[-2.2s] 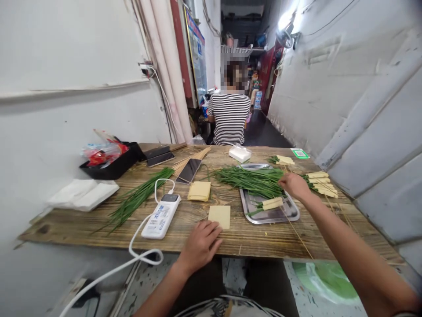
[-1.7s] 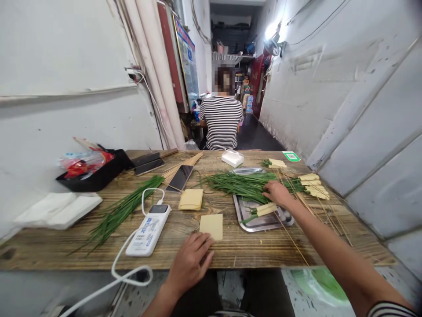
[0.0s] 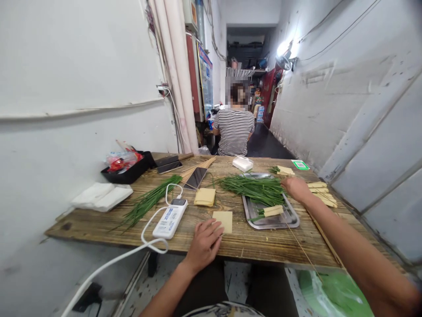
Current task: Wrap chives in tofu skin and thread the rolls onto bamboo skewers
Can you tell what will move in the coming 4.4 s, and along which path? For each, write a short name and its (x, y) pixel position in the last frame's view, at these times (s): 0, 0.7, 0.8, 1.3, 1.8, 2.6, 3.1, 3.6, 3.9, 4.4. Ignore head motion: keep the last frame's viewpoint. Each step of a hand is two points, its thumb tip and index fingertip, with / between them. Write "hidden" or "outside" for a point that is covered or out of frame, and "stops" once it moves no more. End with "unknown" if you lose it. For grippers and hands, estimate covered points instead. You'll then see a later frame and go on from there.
small bunch of green chives: hidden hidden hidden (261, 215) (244, 243) (234, 249) (244, 231) (239, 228) (229, 228) (225, 228)
left hand: (218, 237)/(226, 230) (236, 219)/(246, 212) (244, 211)/(254, 203) (261, 212)/(261, 223) (263, 224)/(264, 231) (260, 233)/(249, 242) (248, 234)/(242, 245) (246, 231)/(242, 239) (242, 221)/(235, 229) (238, 218)/(231, 226)
right hand: (283, 183)/(284, 186) (282, 188)/(283, 192) (276, 193)/(275, 197) (274, 214)/(269, 200) (277, 221)/(269, 200) (258, 233)/(253, 232) (252, 230)/(254, 233) (265, 208)/(260, 206) (271, 199)/(270, 202) (270, 191)/(269, 194)

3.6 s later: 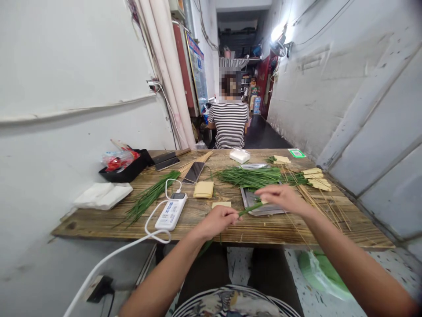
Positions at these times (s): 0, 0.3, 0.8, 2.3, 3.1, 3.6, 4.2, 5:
small bunch of green chives: (236, 215) (226, 215) (222, 216) (229, 225) (234, 228) (237, 231) stops
left hand: (243, 216)/(239, 224) (237, 207)/(232, 215) (235, 205)/(229, 213) (241, 210)/(238, 219) (245, 219)/(242, 228) (247, 222)/(244, 231) (247, 225)/(247, 233) (243, 229)/(234, 239)
right hand: (261, 195)/(256, 194) (268, 187)/(267, 190) (266, 180)/(266, 183) (247, 210)/(241, 211) (257, 207)/(257, 213) (255, 208)/(256, 214) (259, 208)/(259, 211) (248, 229)/(248, 233)

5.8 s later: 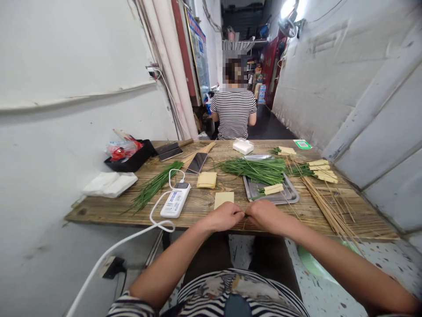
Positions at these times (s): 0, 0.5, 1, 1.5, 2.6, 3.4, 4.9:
small bunch of green chives: (244, 214) (245, 212) (247, 207) (246, 209) (239, 204) (240, 201) (228, 203)
left hand: (244, 217)/(236, 223) (242, 215)/(244, 223) (245, 209)/(235, 219) (242, 210)/(232, 218) (240, 202)/(238, 213) (236, 206)/(232, 217) (233, 196)/(227, 204)
right hand: (251, 216)/(252, 219) (251, 218)/(250, 219) (255, 212)/(262, 215) (254, 213)/(259, 214) (241, 201)/(241, 197) (248, 202)/(249, 207) (228, 204)/(222, 200)

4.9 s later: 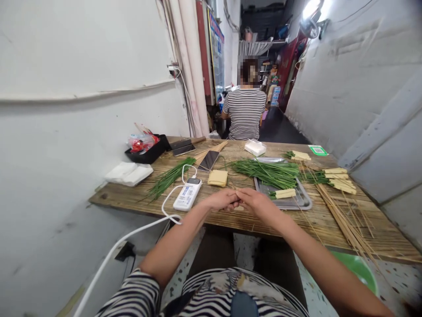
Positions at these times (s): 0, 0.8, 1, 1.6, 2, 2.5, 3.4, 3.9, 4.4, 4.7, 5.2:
square tofu skin sheet: (239, 206) (239, 206) (239, 206) (239, 206) (233, 196) stops
left hand: (245, 196)/(238, 203) (233, 199)/(236, 201) (231, 201)/(236, 204) (230, 206)/(234, 207) (231, 207)/(235, 207) (230, 205)/(234, 208) (229, 205)/(232, 204) (236, 207)/(238, 206) (236, 204)/(237, 207) stops
right hand: (240, 203)/(234, 198) (240, 202)/(236, 204) (240, 203)/(237, 205) (238, 210)/(238, 211) stops

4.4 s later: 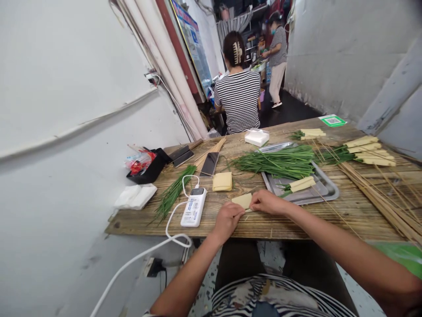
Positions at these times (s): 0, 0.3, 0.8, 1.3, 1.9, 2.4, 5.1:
left hand: (246, 211)/(248, 213) (246, 210)/(248, 214) (243, 208)/(246, 212) (247, 213)/(247, 210) (245, 210)/(248, 214) (244, 211)/(246, 216) (243, 214)/(242, 222)

